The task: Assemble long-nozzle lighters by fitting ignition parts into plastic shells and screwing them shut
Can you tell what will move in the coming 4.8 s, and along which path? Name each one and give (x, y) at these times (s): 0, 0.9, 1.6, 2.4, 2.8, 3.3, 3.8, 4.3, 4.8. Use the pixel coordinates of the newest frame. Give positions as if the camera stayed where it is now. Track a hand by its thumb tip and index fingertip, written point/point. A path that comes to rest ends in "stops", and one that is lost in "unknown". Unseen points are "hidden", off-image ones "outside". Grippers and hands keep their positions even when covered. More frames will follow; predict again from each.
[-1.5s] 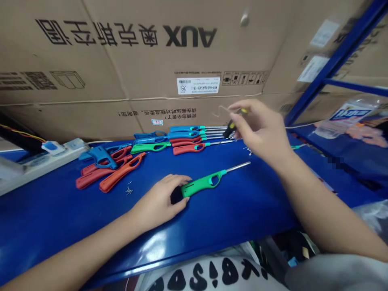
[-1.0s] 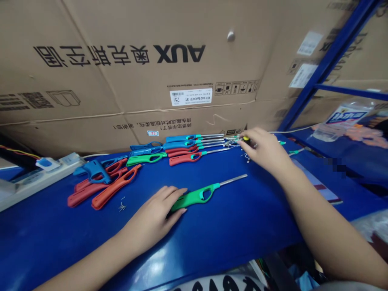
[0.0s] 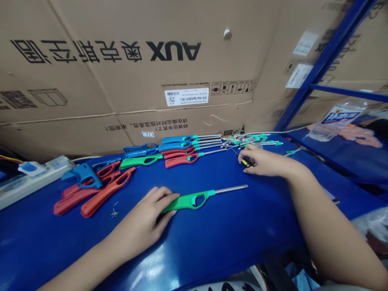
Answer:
green long-nozzle lighter: (193, 200) (185, 160) (184, 156) (189, 153) (189, 153) (185, 157) stops
orange shell cover half: (107, 192) (107, 192) (107, 192) (107, 192) (107, 192) (107, 192) (107, 192) (114, 184) (119, 178)
orange shell base half: (108, 196) (108, 196) (108, 196) (108, 196) (108, 196) (108, 196) (108, 196) (115, 187) (121, 180)
left hand: (174, 209)/(185, 198) (173, 165)/(177, 160) (177, 160)/(180, 154) (184, 161)/(189, 155) (183, 162)/(188, 154) (183, 173)/(188, 162) (161, 191)/(156, 198) (134, 183)/(133, 175) (123, 183)/(123, 174)
right hand: (246, 170)/(242, 165) (234, 160)/(229, 157) (231, 164)/(229, 165) (230, 165)/(228, 165) (230, 165)/(228, 165) (239, 158)/(237, 159) (211, 173)/(227, 178) (209, 178)/(211, 180) (209, 178)/(212, 181)

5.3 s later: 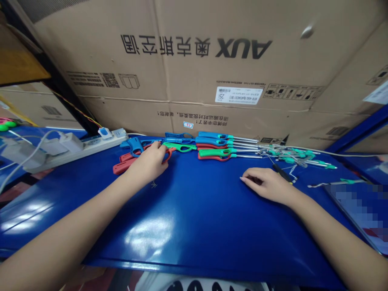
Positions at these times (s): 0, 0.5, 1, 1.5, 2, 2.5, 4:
orange shell cover half: (168, 152) (203, 207) (212, 188) (217, 191) (218, 191) (215, 192) (214, 187)
orange shell base half: (168, 154) (207, 211) (213, 191) (214, 192) (214, 192) (214, 192) (221, 211)
left hand: (164, 160)/(167, 153) (212, 216)/(220, 196) (196, 175)/(195, 164) (174, 153)/(173, 152) (168, 162)/(168, 163) (169, 176)/(171, 174) (208, 204)/(214, 189)
right hand: (243, 179)/(243, 183) (222, 216)/(215, 211) (231, 200)/(236, 201) (233, 200)/(238, 202) (232, 200)/(237, 202) (232, 200)/(238, 203) (234, 199)/(249, 201)

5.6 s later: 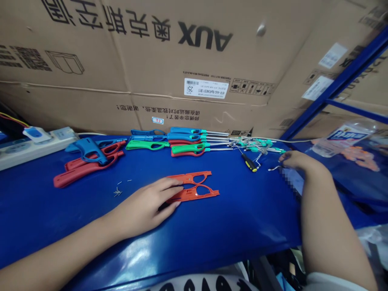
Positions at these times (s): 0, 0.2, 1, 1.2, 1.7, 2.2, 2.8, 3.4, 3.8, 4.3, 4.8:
orange shell cover half: (188, 177) (188, 177) (181, 173) stops
orange shell base half: (191, 193) (191, 193) (187, 188) (185, 186) (183, 187) (181, 187) (181, 187) (181, 187) (181, 187) (184, 191) (185, 192)
metal nozzle with teal tip and wire: (285, 164) (284, 162) (257, 143) (226, 158) (208, 182) (201, 197) (194, 198) (193, 186) (204, 180) (217, 186) (213, 191)
left hand: (177, 203)/(188, 194) (177, 202)/(188, 194) (176, 194)/(183, 187) (172, 192)/(179, 187) (182, 201)/(186, 180) (186, 205)/(194, 197) (187, 203)/(191, 200) (186, 201)/(187, 185) (175, 188)/(182, 182) (178, 188)/(182, 186) (179, 198)/(186, 188)
right hand: (276, 148)/(277, 145) (273, 150)/(275, 147) (254, 146)/(250, 144) (229, 162)/(220, 158) (208, 187)/(206, 184) (197, 205)/(196, 200) (200, 201)/(192, 198) (208, 190)/(193, 186) (212, 182)/(201, 179) (214, 189)/(206, 184) (212, 194)/(211, 193)

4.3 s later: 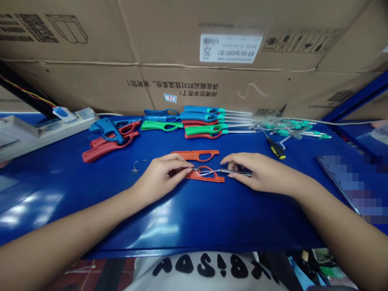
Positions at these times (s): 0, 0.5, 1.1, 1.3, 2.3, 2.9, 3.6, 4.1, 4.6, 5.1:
metal nozzle with teal tip and wire: (234, 171) (229, 176) (228, 178) (228, 179) (225, 176) (226, 177) (230, 174) stops
left hand: (191, 171)/(195, 168) (192, 181)/(199, 171) (193, 179)/(199, 171) (194, 179)/(199, 172) (193, 183)/(199, 178) (190, 184)/(195, 176) (194, 186)/(203, 180) (194, 187)/(203, 185) (196, 190)/(205, 187) (200, 190)/(211, 186)
right hand: (231, 175)/(222, 169) (228, 180)/(227, 179) (227, 181)/(225, 181) (225, 184)/(226, 182) (222, 177)/(214, 176) (213, 179)/(211, 178) (213, 177)/(216, 177) (220, 181)/(214, 184) (217, 179)/(214, 180) (213, 177)/(211, 182)

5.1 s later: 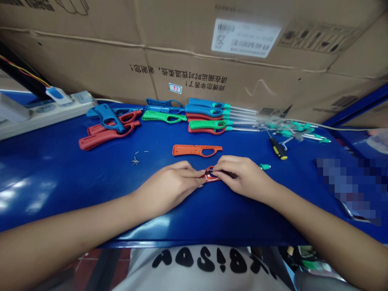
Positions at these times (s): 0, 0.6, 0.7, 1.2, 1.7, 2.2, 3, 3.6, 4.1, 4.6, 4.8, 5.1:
orange shell base half: (206, 176) (205, 170) (205, 170) (204, 171) (204, 170) (205, 170) (205, 170) (201, 171) (200, 172) (199, 174) stops
metal nozzle with teal tip and wire: (234, 174) (241, 170) (235, 172) (245, 172) (245, 173) (242, 173) (237, 172) (237, 170) (250, 171) (263, 171) stops
small teal trigger: hidden hidden hidden hidden (252, 142) (231, 160) (228, 157) (212, 167) (211, 169) (207, 171) stops
left hand: (203, 185)/(214, 181) (195, 178)/(207, 176) (195, 178)/(207, 176) (192, 178)/(204, 179) (192, 178)/(201, 182) (192, 177)/(205, 180) (192, 177)/(203, 181) (196, 176)/(205, 167) (198, 176)/(204, 168) (198, 178)/(206, 172) stops
right hand: (216, 173)/(214, 177) (229, 172)/(219, 165) (234, 161)/(226, 156) (280, 134)/(286, 133) (249, 135)/(253, 138) (239, 157)/(231, 156) (229, 153)/(230, 156) (219, 170)/(219, 171) (220, 171)/(218, 173) (216, 175)/(216, 178) stops

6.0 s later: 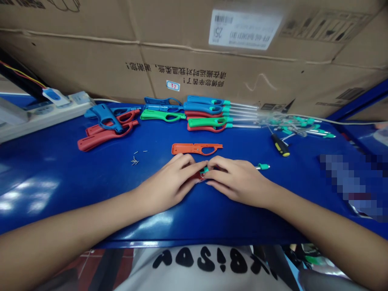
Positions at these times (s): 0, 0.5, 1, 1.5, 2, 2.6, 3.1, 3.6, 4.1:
orange shell base half: (201, 175) (202, 174) (202, 172) (201, 173) (200, 175) (204, 172) (204, 173) (205, 172) (185, 175)
metal nozzle with teal tip and wire: (259, 167) (262, 164) (261, 165) (261, 164) (260, 165) (247, 166) (247, 167) (247, 166) hidden
left hand: (199, 180)/(211, 166) (199, 180)/(213, 168) (200, 180)/(212, 172) (198, 182)/(201, 176) (196, 181)/(205, 173) (193, 179)/(202, 173) (193, 179)/(203, 173) (194, 179)/(204, 173) (205, 176)/(212, 160)
right hand: (212, 182)/(207, 180) (217, 170)/(218, 170) (216, 172)/(218, 174) (215, 173)/(216, 174) (214, 179)/(215, 177) (291, 130)/(290, 124) unknown

